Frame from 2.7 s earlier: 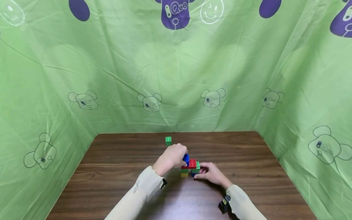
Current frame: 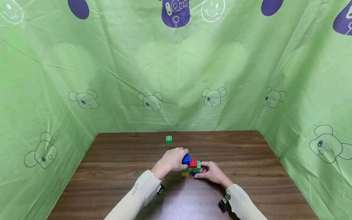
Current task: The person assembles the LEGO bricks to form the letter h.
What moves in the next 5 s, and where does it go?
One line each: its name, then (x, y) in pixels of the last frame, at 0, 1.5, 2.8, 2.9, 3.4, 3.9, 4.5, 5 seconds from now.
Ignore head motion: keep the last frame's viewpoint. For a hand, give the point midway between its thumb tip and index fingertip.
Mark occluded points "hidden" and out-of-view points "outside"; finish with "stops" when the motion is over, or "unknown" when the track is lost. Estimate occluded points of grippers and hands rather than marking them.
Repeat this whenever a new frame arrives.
green square LEGO brick: (169, 139) hidden (169, 138) (168, 134) (174, 124) (186, 140) (187, 153) (188, 153)
left hand: (187, 163) (170, 138) (165, 136) (165, 134) (175, 123) (187, 139) (187, 153) (187, 155)

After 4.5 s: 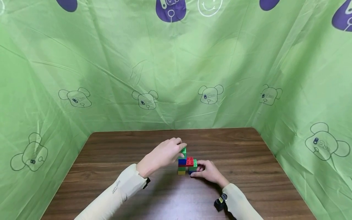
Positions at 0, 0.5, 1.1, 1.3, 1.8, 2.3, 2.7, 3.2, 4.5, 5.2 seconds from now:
blue square LEGO brick: (182, 161) (182, 161) (182, 161) (182, 161) (182, 161) (182, 161) (182, 161) (182, 161) (176, 157) (174, 143)
green square LEGO brick: (183, 153) (184, 153) (184, 153) (184, 153) (185, 154) (185, 155) (184, 154) (182, 153) (179, 148) (175, 135)
multicolored LEGO arch assembly: (188, 167) (188, 167) (188, 167) (188, 167) (188, 167) (188, 167) (188, 167) (188, 167) (183, 169) (182, 161)
left hand: (184, 153) (184, 155) (184, 157) (184, 157) (183, 157) (181, 158) (183, 157) (183, 157) (175, 164) (173, 154)
right hand: (191, 174) (191, 174) (191, 174) (191, 174) (191, 174) (191, 174) (190, 174) (193, 167) (190, 168) (189, 158)

